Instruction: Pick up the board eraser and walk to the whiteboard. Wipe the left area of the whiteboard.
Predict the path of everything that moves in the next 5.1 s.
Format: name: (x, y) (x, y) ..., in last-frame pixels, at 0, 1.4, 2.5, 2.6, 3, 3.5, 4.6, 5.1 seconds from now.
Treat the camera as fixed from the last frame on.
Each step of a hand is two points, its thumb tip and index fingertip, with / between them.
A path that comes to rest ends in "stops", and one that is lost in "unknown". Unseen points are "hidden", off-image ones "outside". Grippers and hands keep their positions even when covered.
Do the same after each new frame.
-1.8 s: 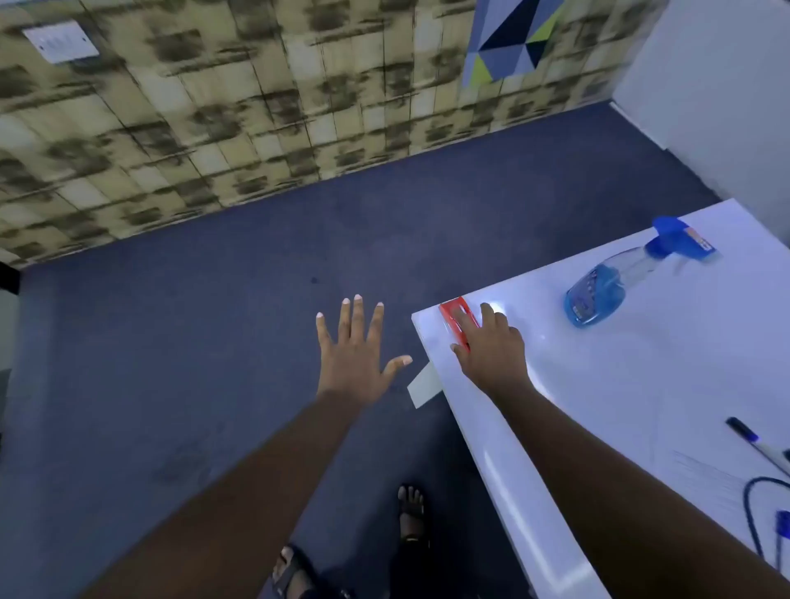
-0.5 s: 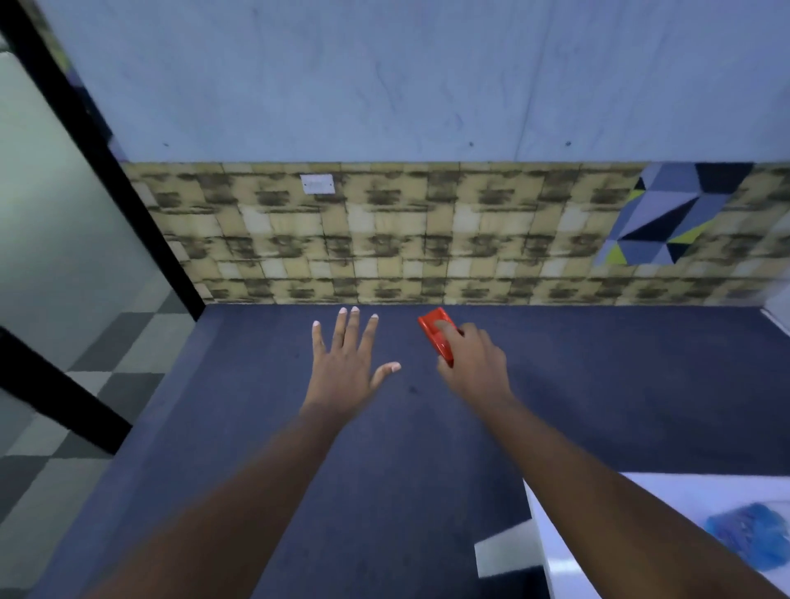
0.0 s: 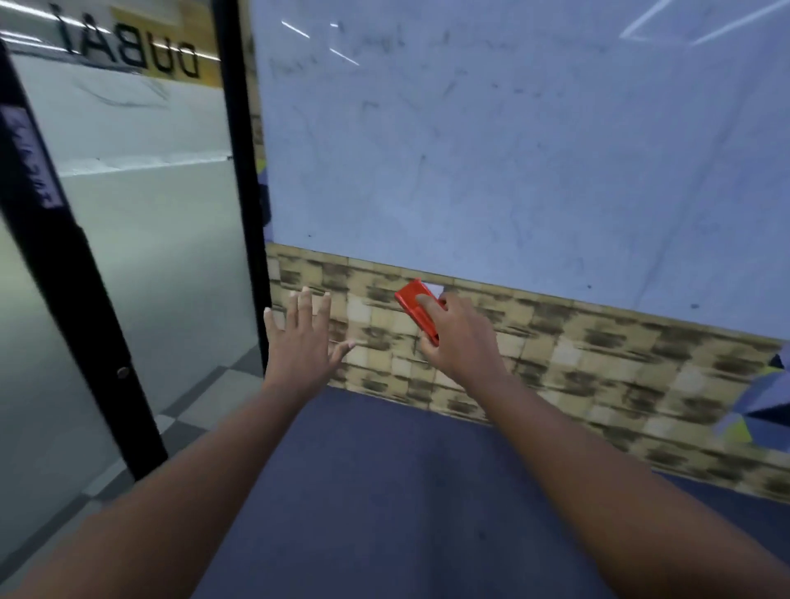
red board eraser: (422, 310) (273, 86) (263, 43) (267, 42) (275, 35) (272, 13) outside outside
left hand: (351, 336)/(320, 302) (227, 95)/(207, 61) (228, 61)/(215, 41) (233, 59)/(221, 40) (251, 48)/(242, 30) (257, 36)/(253, 19) (251, 28)/(249, 10) (253, 33)/(248, 16)
right hand: (424, 337)/(424, 300) (284, 108)/(280, 83) (272, 58)/(268, 41) (276, 57)/(271, 39) (285, 49)/(280, 32) (279, 26)/(276, 8) outside (253, 8)/outside

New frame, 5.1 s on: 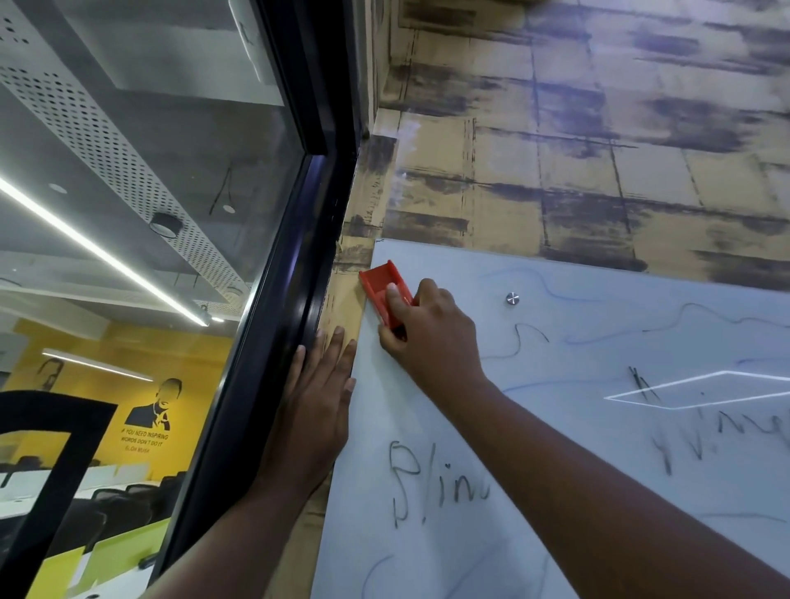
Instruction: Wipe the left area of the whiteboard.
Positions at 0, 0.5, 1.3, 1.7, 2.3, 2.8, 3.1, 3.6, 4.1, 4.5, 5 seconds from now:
red board eraser: (388, 295) (472, 284) (508, 347) (407, 384) (505, 401) (406, 445) (490, 426) (411, 489) (450, 479) (401, 519) (441, 535)
left hand: (345, 377)/(346, 336) (341, 398)/(346, 355) (338, 411)/(342, 367) (337, 413)/(341, 368) (327, 443)/(335, 396) (325, 459)/(333, 411) (322, 478)/(329, 427) (324, 479)/(329, 428) (320, 484)/(326, 432) (321, 484)/(326, 432) (314, 512)/(318, 457)
right hand: (383, 321)/(397, 281) (461, 299)/(487, 266) (500, 373)/(522, 331) (405, 421)/(421, 373) (500, 432)/(518, 385) (421, 482)/(429, 414) (493, 460)/(513, 398) (428, 532)/(437, 455) (453, 517)/(475, 449) (415, 559)/(433, 482) (421, 582)/(465, 512)

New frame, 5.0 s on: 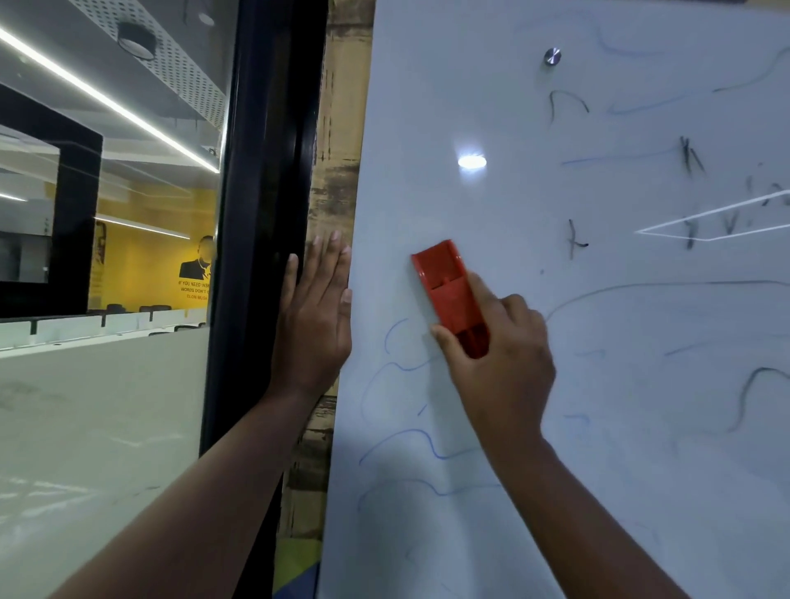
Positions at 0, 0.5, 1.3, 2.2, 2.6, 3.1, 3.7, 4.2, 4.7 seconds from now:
red board eraser: (452, 298) (463, 318) (434, 382) (433, 421) (459, 415) (445, 440) (373, 544) (468, 519) (414, 573)
left hand: (337, 286)/(336, 241) (336, 301)/(334, 257) (334, 324)/(333, 279) (329, 378)/(330, 333) (326, 394)/(328, 350) (327, 397)/(328, 351) (327, 397)/(328, 352) (322, 453)/(320, 407) (317, 498)/(312, 447)
right hand: (433, 332)/(475, 280) (457, 353)/(492, 296) (437, 414)/(457, 352) (449, 454)/(472, 395) (442, 465)/(469, 409) (458, 471)/(470, 413) (379, 592)/(388, 524) (451, 560)/(488, 506) outside/(438, 549)

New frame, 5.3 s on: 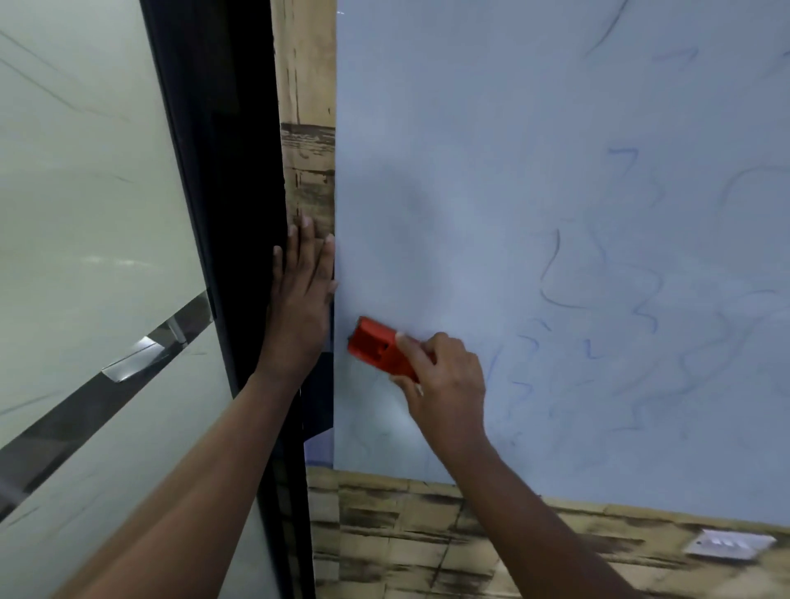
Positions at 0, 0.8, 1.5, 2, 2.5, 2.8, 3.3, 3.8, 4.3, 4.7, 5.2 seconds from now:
red board eraser: (389, 352) (407, 355) (378, 343) (442, 308) (450, 372) (365, 439) (391, 422) (386, 479) (481, 413) (429, 461) (458, 483)
left hand: (324, 274)/(317, 228) (326, 309)/(320, 265) (321, 323)/(325, 274) (333, 325)/(329, 282) (339, 337)/(323, 290) (331, 363)/(321, 320) (332, 370)/(320, 325) (333, 372)/(322, 329) (364, 398)/(351, 353) (393, 434)/(373, 368) (389, 445)/(378, 364)
right hand: (398, 379)/(411, 336) (413, 379)/(433, 346) (388, 377)/(398, 337) (433, 336)/(466, 296) (432, 398)/(461, 371) (378, 454)/(381, 426) (394, 438)/(411, 407) (411, 489)/(394, 465) (462, 425)/(489, 429) (406, 468)/(426, 464) (453, 485)/(456, 486)

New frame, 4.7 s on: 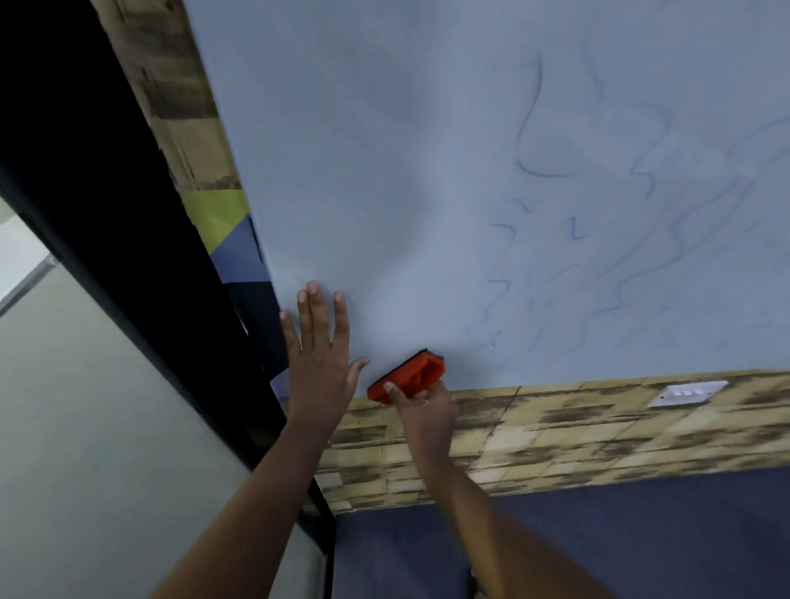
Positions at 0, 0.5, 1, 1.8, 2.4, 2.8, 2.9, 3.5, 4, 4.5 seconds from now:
red board eraser: (407, 377) (440, 391) (465, 352) (510, 327) (497, 318) (459, 390) (415, 393) (549, 340) (493, 293) (606, 256)
left hand: (365, 357)/(326, 291) (363, 368)/(332, 286) (373, 370)/(332, 291) (376, 369)/(331, 292) (374, 372)/(337, 295) (363, 391)/(335, 298) (363, 395)/(334, 298) (348, 388)/(339, 303) (410, 343)/(382, 289) (399, 244)/(363, 186)
right hand: (384, 389)/(405, 380) (435, 394)/(439, 393) (466, 350)/(467, 354) (486, 336)/(514, 328) (483, 332)/(520, 316) (452, 384)/(448, 393) (412, 389)/(412, 395) (552, 333)/(562, 334) (490, 304)/(537, 278) (596, 257)/(641, 246)

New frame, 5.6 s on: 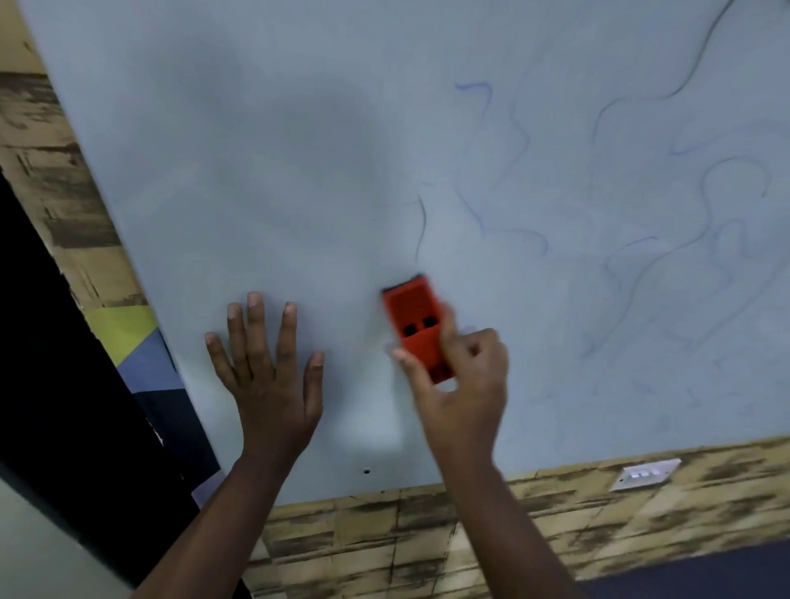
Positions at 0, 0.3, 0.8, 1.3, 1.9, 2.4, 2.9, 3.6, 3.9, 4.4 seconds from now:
red board eraser: (420, 329) (407, 298) (610, 254) (373, 255) (644, 128) (379, 79) (715, 12) outside outside outside
left hand: (310, 346)/(280, 301) (284, 261)/(262, 208) (277, 244)/(246, 184) (283, 246)/(246, 182) (278, 200)/(243, 141) (273, 78)/outside (274, 83)/outside (273, 93)/outside outside outside
right hand: (397, 354)/(444, 306) (393, 323)/(432, 266) (601, 239)/(633, 231) (352, 279)/(397, 217) (643, 107)/(672, 88) (365, 110)/(421, 25) outside outside outside outside

